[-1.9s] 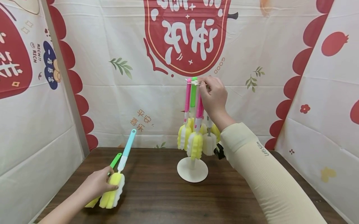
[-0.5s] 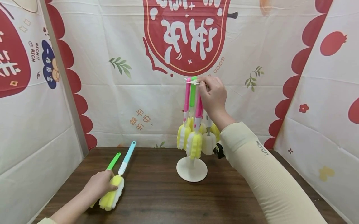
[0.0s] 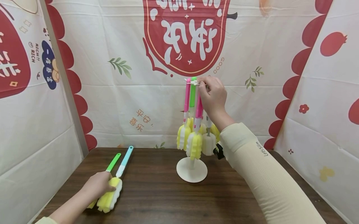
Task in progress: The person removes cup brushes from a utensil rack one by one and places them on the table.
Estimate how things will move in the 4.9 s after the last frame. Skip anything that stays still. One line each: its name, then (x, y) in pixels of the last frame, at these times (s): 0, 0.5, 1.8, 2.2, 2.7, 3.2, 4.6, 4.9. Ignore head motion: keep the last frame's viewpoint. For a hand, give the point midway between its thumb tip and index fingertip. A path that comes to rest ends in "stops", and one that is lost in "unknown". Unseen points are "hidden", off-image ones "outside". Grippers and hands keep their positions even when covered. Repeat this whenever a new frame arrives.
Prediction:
blue-handled sponge brush: (118, 177) (118, 177) (107, 185) (100, 183) stops
left hand: (120, 186) (118, 187) (118, 186) (118, 183) (125, 177) (139, 168) (166, 159) (171, 157)

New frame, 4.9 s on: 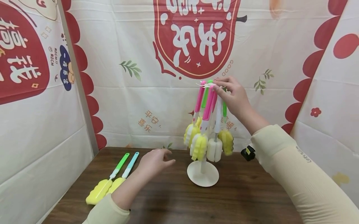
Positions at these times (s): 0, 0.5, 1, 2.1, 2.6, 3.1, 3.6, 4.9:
white sponge brush: (217, 126) (216, 127) (213, 128) (210, 128) stops
left hand: (179, 158) (185, 157) (187, 154) (190, 144) (193, 140) (198, 140) (200, 141) (198, 146)

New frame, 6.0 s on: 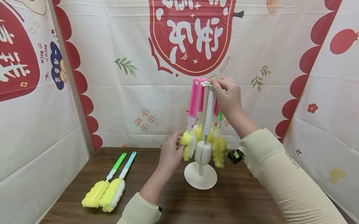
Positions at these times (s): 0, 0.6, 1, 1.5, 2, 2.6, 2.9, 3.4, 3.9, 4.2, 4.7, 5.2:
pink-handled sponge brush: (191, 122) (183, 121) (180, 123) (174, 125) (168, 129) (157, 134) (152, 137) (147, 144) (141, 151) (139, 155) (138, 162) (138, 168)
left hand: (191, 140) (185, 140) (182, 143) (175, 146) (170, 150) (158, 156) (153, 158) (147, 164) (141, 170) (140, 173) (139, 179) (138, 184)

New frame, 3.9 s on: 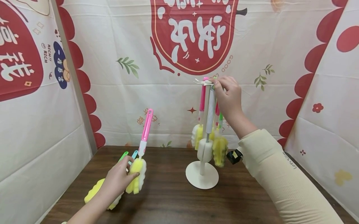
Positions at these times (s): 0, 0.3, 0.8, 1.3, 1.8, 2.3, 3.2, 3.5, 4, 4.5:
pink-handled sponge brush: (142, 150) (141, 155) (139, 161) (140, 167) (138, 170) (139, 173) (138, 175) stops
left hand: (142, 169) (141, 172) (140, 178) (139, 183) (139, 186) (139, 185) (138, 187) stops

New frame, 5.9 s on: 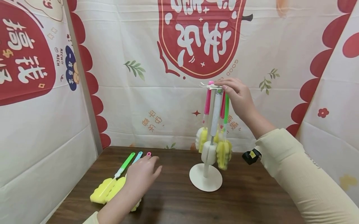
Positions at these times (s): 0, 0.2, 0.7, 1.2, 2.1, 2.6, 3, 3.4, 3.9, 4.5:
white sponge brush: (214, 129) (214, 129) (214, 129) (214, 129) (214, 130) (214, 130) (210, 130) (206, 129) stops
left hand: (165, 164) (169, 161) (177, 155) (183, 151) (190, 152) (191, 150) (193, 149) (194, 149) (198, 150) (203, 151)
right hand: (224, 84) (223, 83) (223, 83) (222, 84) (223, 86) (222, 86) (219, 87) (215, 88) (219, 87) (220, 89)

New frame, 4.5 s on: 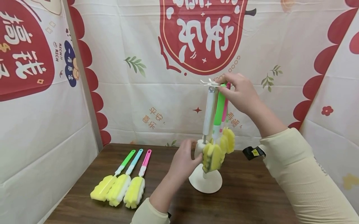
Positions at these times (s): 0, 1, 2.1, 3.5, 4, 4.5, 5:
white sponge brush: (206, 128) (206, 128) (203, 132) (192, 135) (188, 138) (184, 145) (173, 150)
left hand: (205, 148) (204, 149) (199, 155) (191, 158) (187, 163) (183, 169) (173, 173)

